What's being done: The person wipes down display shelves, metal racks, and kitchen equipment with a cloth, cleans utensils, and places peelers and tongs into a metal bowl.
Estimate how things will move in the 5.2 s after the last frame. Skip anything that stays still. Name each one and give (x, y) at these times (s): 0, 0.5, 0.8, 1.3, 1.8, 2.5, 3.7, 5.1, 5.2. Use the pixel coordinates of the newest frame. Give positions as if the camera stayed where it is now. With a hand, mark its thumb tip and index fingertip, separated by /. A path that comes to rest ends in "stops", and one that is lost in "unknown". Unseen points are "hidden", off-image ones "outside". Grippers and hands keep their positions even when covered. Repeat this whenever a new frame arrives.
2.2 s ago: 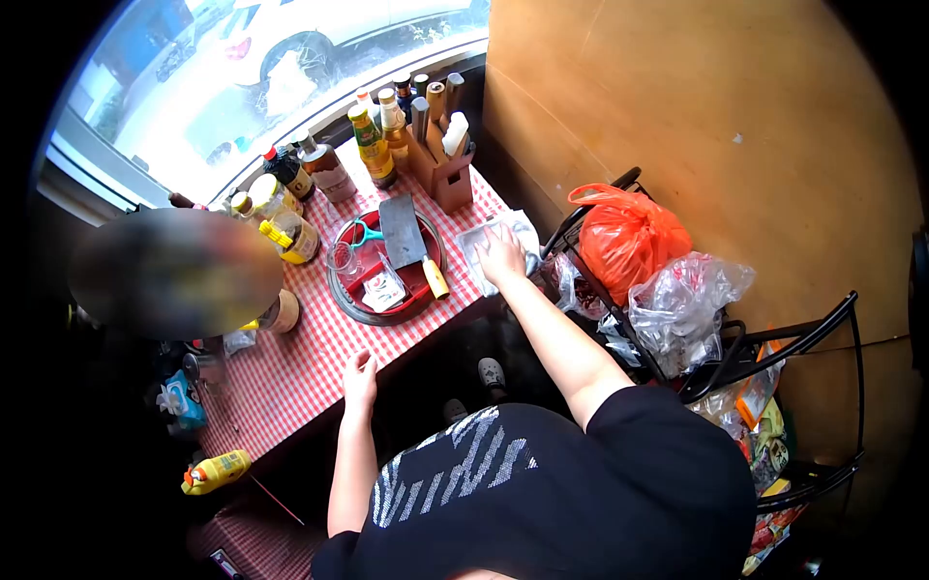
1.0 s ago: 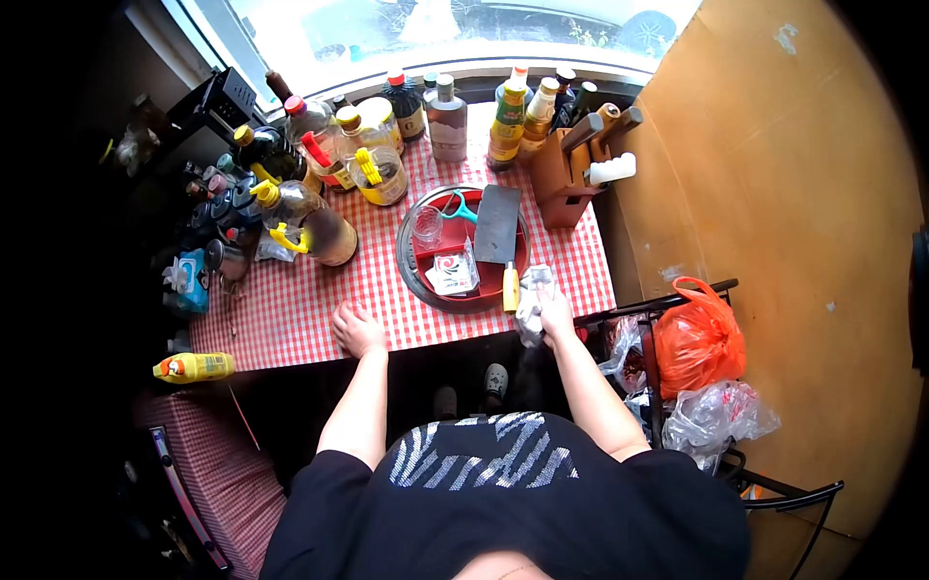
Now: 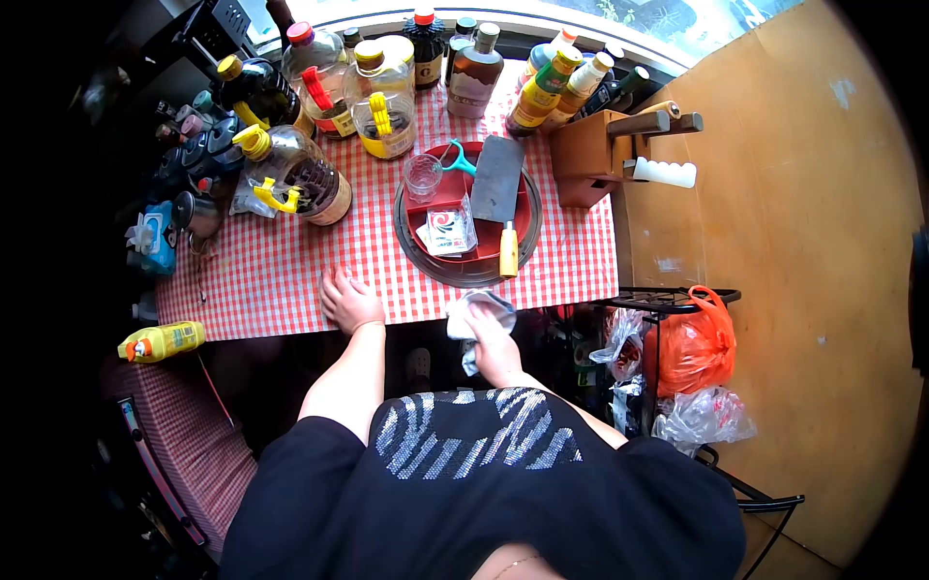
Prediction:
white-grey cloth: (478, 322) (370, 285) (352, 259) (358, 271) (383, 285) stops
teal peeler: (459, 159) (459, 159) (459, 159) (459, 159) (459, 159) (456, 147) (664, 372) (603, 235) (578, 241)
left hand: (351, 282)/(336, 268) (346, 279)/(328, 270) (381, 281)/(369, 255) (381, 290)/(373, 273) (371, 267)/(366, 265) (372, 266)/(365, 265) (400, 292)/(368, 267) (389, 287)/(371, 270) (389, 287)/(371, 270)
right hand: (481, 340)/(468, 311) (390, 320)/(385, 282) (382, 286)/(375, 260) (393, 310)/(382, 284) (515, 186)/(517, 184) (454, 161)/(466, 148) (684, 414)/(680, 405) (616, 251)/(613, 246) (589, 263)/(586, 256)

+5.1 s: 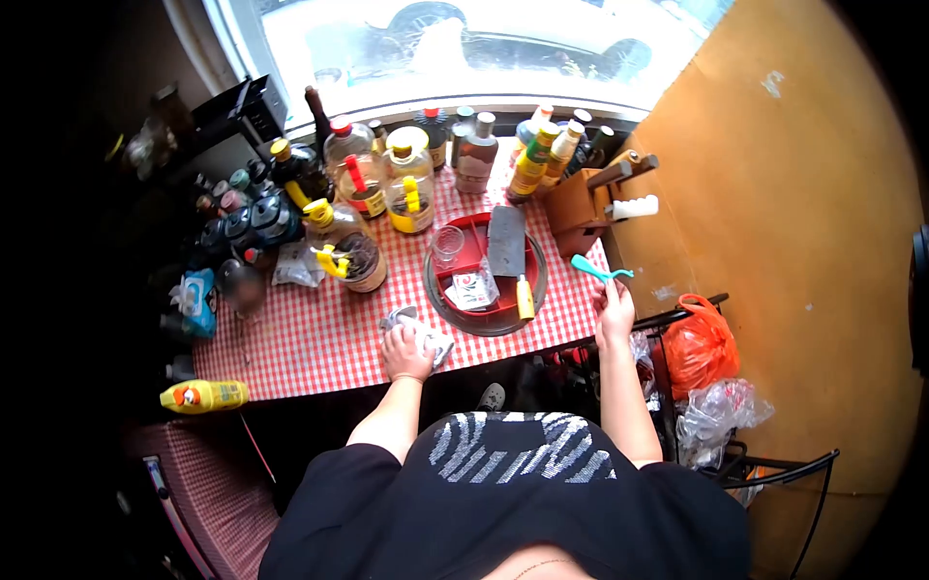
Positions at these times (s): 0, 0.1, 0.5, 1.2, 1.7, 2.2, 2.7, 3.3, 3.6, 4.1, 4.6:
white-grey cloth: (420, 338) (418, 339) (408, 342) (484, 386) outside outside outside outside outside hidden hidden
teal peeler: (599, 273) (577, 282) (469, 322) (646, 468) outside outside outside hidden hidden hidden hidden
left hand: (426, 342)/(409, 328) (427, 341)/(410, 328) (413, 343)/(397, 328) (468, 374)/(486, 364) outside outside outside outside outside unknown
right hand: (611, 281)/(608, 278) (590, 292)/(587, 288) (490, 323)/(484, 315) (652, 465)/(646, 459) outside outside outside unknown

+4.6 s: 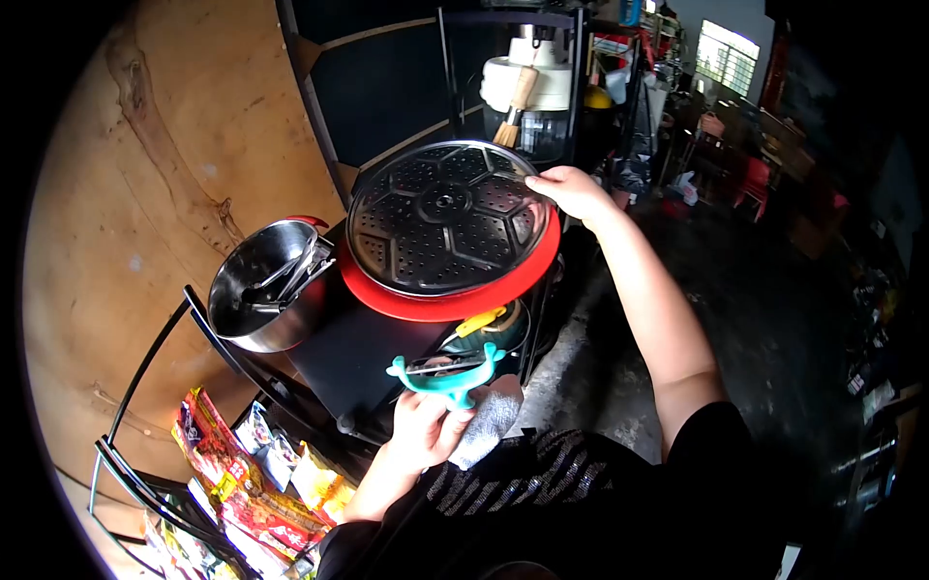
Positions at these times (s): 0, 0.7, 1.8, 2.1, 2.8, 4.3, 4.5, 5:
white-grey cloth: (486, 422) (496, 373) (443, 441) (432, 445) (428, 449) (505, 355) (508, 360) (528, 401)
teal peeler: (449, 381) (364, 359) (290, 509) (281, 510) (276, 513) (404, 267) (408, 264) (454, 273)
perforated metal steamer plate: (447, 215) (429, 134) (229, 278) (223, 287) (230, 294) (451, 205) (447, 218) (447, 218)
purple peeler: hidden (464, 269) (464, 269) (464, 269) (437, 247) hidden (558, 123) (493, 286)
left hand: (472, 407)/(468, 396) (454, 367)/(442, 359) (348, 482)/(344, 431) (338, 485)/(333, 434) (333, 487)/(323, 439) (460, 306)/(459, 301) (468, 309)/(468, 298) (511, 341)/(523, 323)
right hand: (525, 179)/(527, 194) (541, 87)/(531, 91) (436, 263)/(437, 260) (444, 263)/(438, 261) (424, 257)/(414, 248) (506, 152)/(515, 163) (544, 121)/(539, 121) (501, 344)/(488, 316)

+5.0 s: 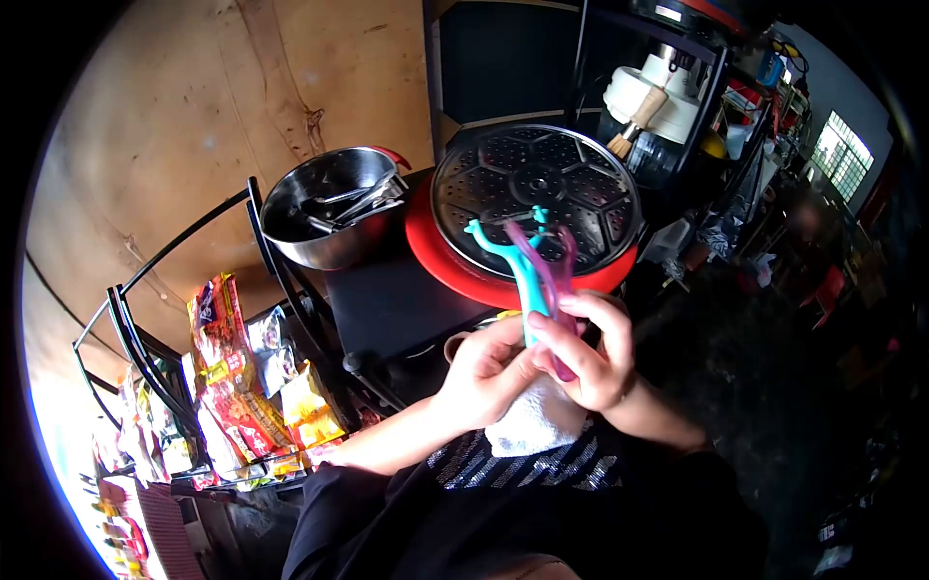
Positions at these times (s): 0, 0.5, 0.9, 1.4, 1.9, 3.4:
white-grey cloth: (537, 418) (461, 461) (408, 435) (308, 343) (292, 282) (317, 270)
teal peeler: (518, 261) (497, 300) (369, 294) (202, 296) (220, 219) (228, 208)
purple peeler: (552, 290) (515, 352) (421, 329) (233, 316) (254, 232) (257, 219)
metal tongs: (369, 202) (369, 202) (369, 202) (369, 202) (379, 188) (360, 176)
long-handled metal utensil: (366, 216) (366, 216) (366, 216) (365, 196) (360, 182) (318, 181)
left hand: (546, 352)/(565, 338) (502, 419)/(532, 371) (392, 386)/(425, 363) (247, 334)/(269, 313) (250, 250)/(268, 235) (259, 239)/(280, 231)
right hand: (536, 350)/(535, 318) (504, 437)/(506, 385) (446, 342)/(478, 273) (389, 202)/(374, 170) (393, 154)/(390, 162) (328, 157)/(359, 173)

